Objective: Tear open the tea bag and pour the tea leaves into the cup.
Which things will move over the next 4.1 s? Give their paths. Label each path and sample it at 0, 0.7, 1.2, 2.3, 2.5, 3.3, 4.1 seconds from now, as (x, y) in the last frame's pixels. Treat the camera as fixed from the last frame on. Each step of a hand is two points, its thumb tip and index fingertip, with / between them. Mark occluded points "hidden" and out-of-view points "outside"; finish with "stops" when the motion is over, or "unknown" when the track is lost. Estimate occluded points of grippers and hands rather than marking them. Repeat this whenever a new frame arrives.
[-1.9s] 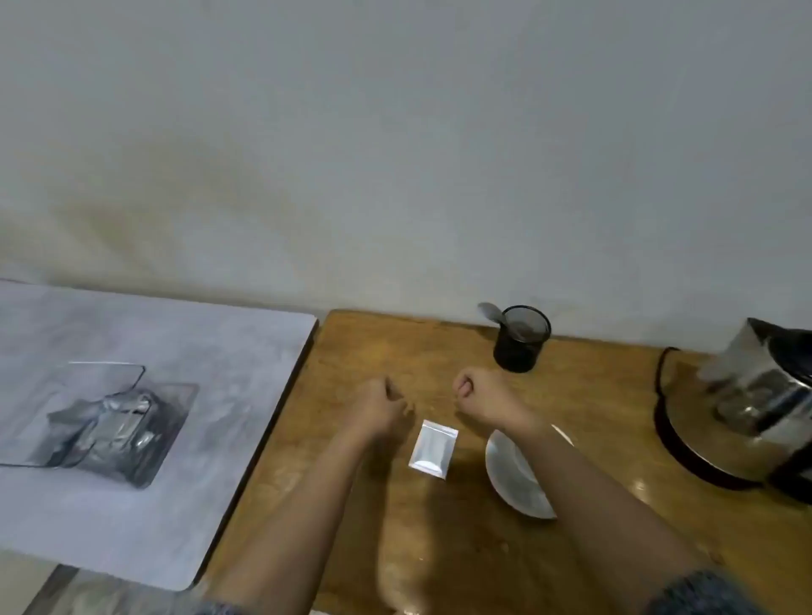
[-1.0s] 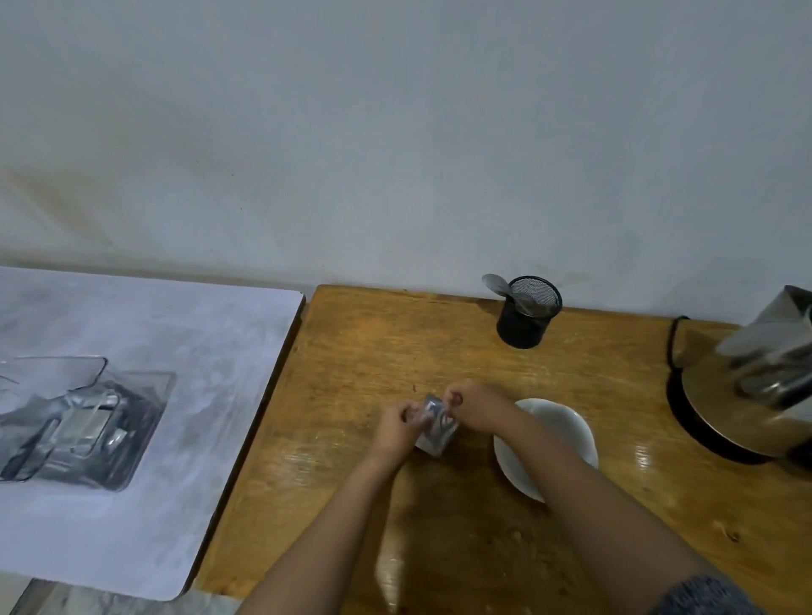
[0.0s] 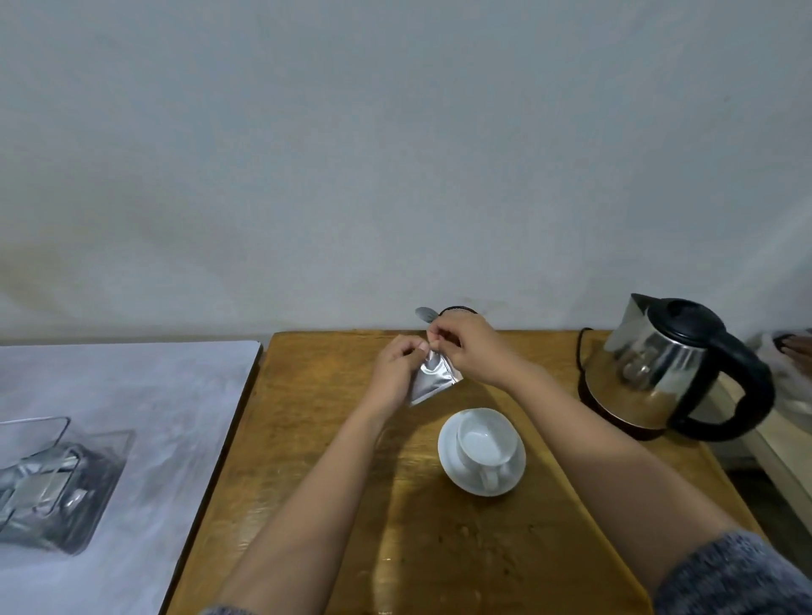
silver foil tea sachet: (434, 378) (375, 363) (352, 350) (427, 381) (474, 378) (508, 414) (491, 428)
narrow foil strip: hidden (399, 361) (399, 429) (380, 506) hidden hidden hidden
left hand: (426, 348)/(433, 355) (366, 339)/(378, 352) (338, 327)/(345, 324) (411, 361)/(412, 359) (453, 366)/(453, 364) (498, 409)/(505, 400) (479, 429)/(483, 422)
right hand: (435, 345)/(433, 350) (412, 369)/(411, 375) (411, 403)/(407, 406) (425, 399)/(426, 393) (478, 390)/(478, 395) (519, 407)/(515, 408) (498, 413)/(491, 422)

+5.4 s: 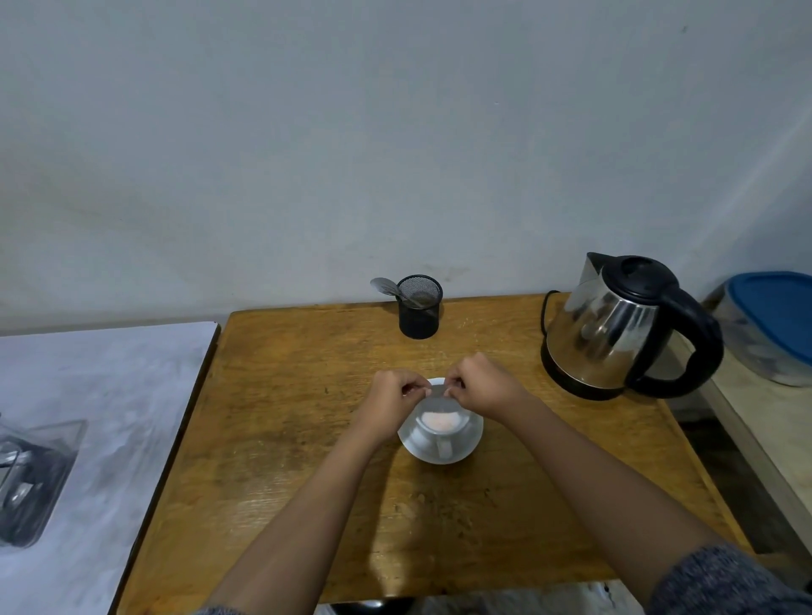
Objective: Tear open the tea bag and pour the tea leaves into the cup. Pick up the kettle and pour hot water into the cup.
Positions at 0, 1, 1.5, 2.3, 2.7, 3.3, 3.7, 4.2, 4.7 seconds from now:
silver foil tea sachet: (438, 398) (346, 482) (345, 484) (329, 477) stops
steel kettle with black handle: (622, 326) (622, 326) (622, 326) (622, 326) (612, 324) (610, 326) (615, 321) (575, 335) (538, 372)
left hand: (427, 390)/(431, 385) (321, 479)/(330, 470) (325, 473)/(324, 460) (459, 447)/(453, 447) (434, 440)/(432, 434) (407, 425)/(412, 416) stops
right hand: (448, 387)/(446, 394) (354, 480)/(357, 469) (351, 478)/(347, 459) (726, 334)/(773, 337) (692, 331)/(678, 344) (676, 319)/(661, 348) (694, 303)/(683, 331) (676, 283)/(653, 328) (594, 298)/(607, 335)

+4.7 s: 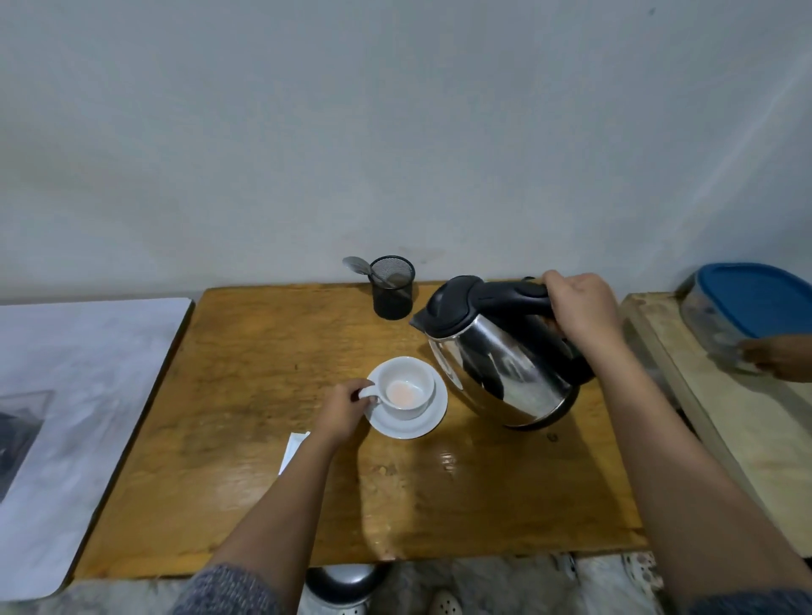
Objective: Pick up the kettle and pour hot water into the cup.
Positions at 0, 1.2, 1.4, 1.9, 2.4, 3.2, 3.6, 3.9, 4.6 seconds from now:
steel kettle with black handle: (501, 351) (502, 373) stops
right hand: (549, 274)/(558, 310) (495, 290)/(516, 320) (499, 290)/(523, 323) (497, 288)/(519, 322) (496, 289)/(517, 320) stops

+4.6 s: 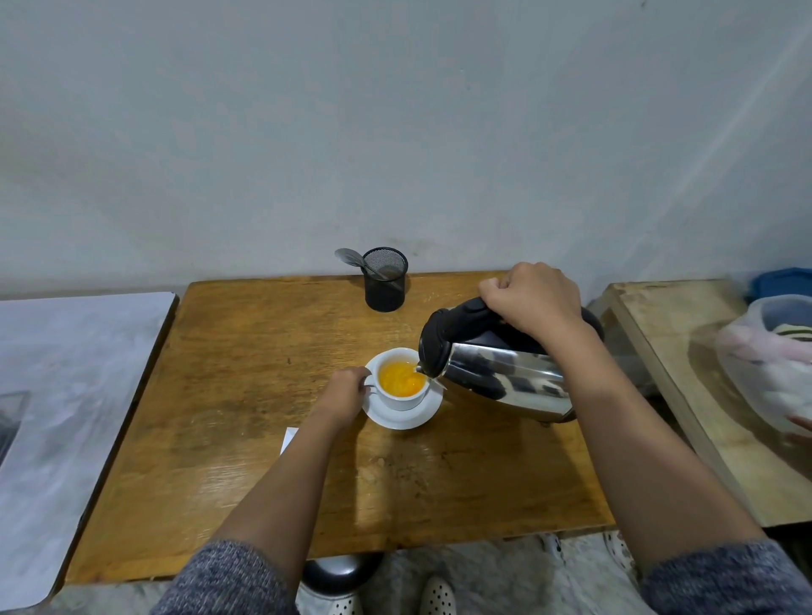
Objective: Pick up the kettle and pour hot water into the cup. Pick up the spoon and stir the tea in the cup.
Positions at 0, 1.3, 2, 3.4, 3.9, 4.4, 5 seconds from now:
steel kettle with black handle: (501, 361) (506, 365) (536, 303) (564, 305) (565, 304) (568, 304) (581, 303)
left hand: (363, 384)/(372, 381) (362, 387)/(374, 387) (363, 388)/(377, 391) (365, 381)/(374, 368) stops
right hand: (494, 279)/(513, 308) (528, 282)/(545, 310) (632, 287)/(609, 303) (661, 305)/(638, 311) (667, 313)/(642, 317) (656, 309)/(656, 296) (409, 279)/(396, 275)

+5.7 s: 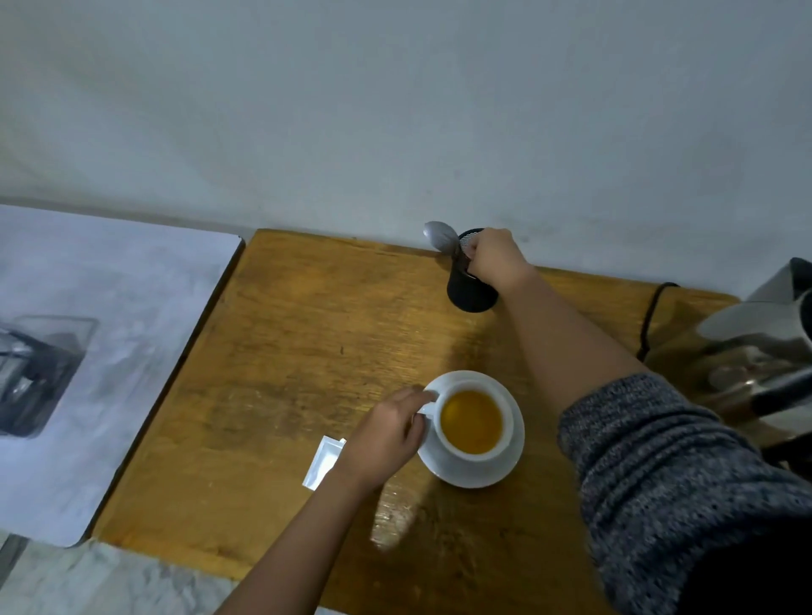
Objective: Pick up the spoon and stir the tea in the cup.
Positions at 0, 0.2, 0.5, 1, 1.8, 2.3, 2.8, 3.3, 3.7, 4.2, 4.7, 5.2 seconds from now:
metal spoon: (455, 247) (461, 248) (475, 225) (550, 262) (537, 397) (513, 260) (496, 263) (531, 237) (516, 408) (485, 432) (495, 433) (474, 420)
metal spoon: hidden hidden hidden hidden (522, 393) (505, 268) (489, 273) (499, 273) stops
right hand: (482, 264)/(480, 259) (482, 261)/(475, 272) (486, 232)/(480, 233) (566, 291)/(553, 291) (560, 419)/(557, 412) (541, 263)/(530, 259) (523, 260)/(511, 255) (569, 253)/(575, 243) (544, 378)/(536, 382) (489, 410)/(482, 417) (482, 410)/(486, 415) (476, 404)/(475, 416)

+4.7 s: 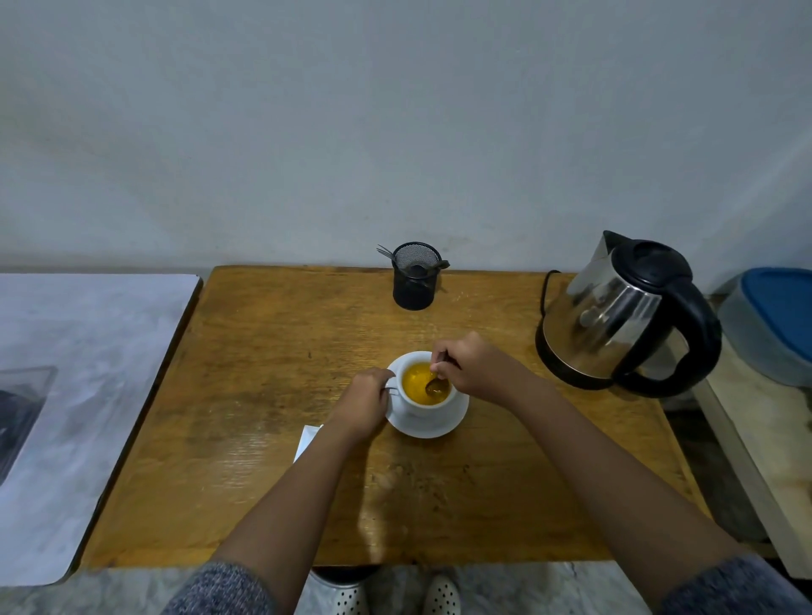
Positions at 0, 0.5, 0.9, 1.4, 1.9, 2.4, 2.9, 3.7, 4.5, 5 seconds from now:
metal spoon: (443, 372) (427, 365) (436, 373) (427, 367) (439, 360) (438, 380) (423, 362) (454, 360) (495, 362) (499, 393)
left hand: (384, 388)/(396, 375) (384, 389)/(397, 378) (385, 388)/(396, 379) (384, 389)/(394, 386) (386, 387)/(397, 381) (386, 385)/(396, 381) (382, 387)/(395, 381) (385, 391)/(397, 393) (382, 391)/(395, 400) (382, 387)/(396, 386)
right hand: (432, 361)/(435, 367) (427, 358)/(427, 367) (428, 363)/(434, 372) (421, 360)/(424, 371) (434, 350)/(437, 361) (431, 368)/(435, 377) (424, 358)/(426, 367) (461, 360)/(457, 363) (539, 374)/(531, 372) (510, 420)/(509, 412)

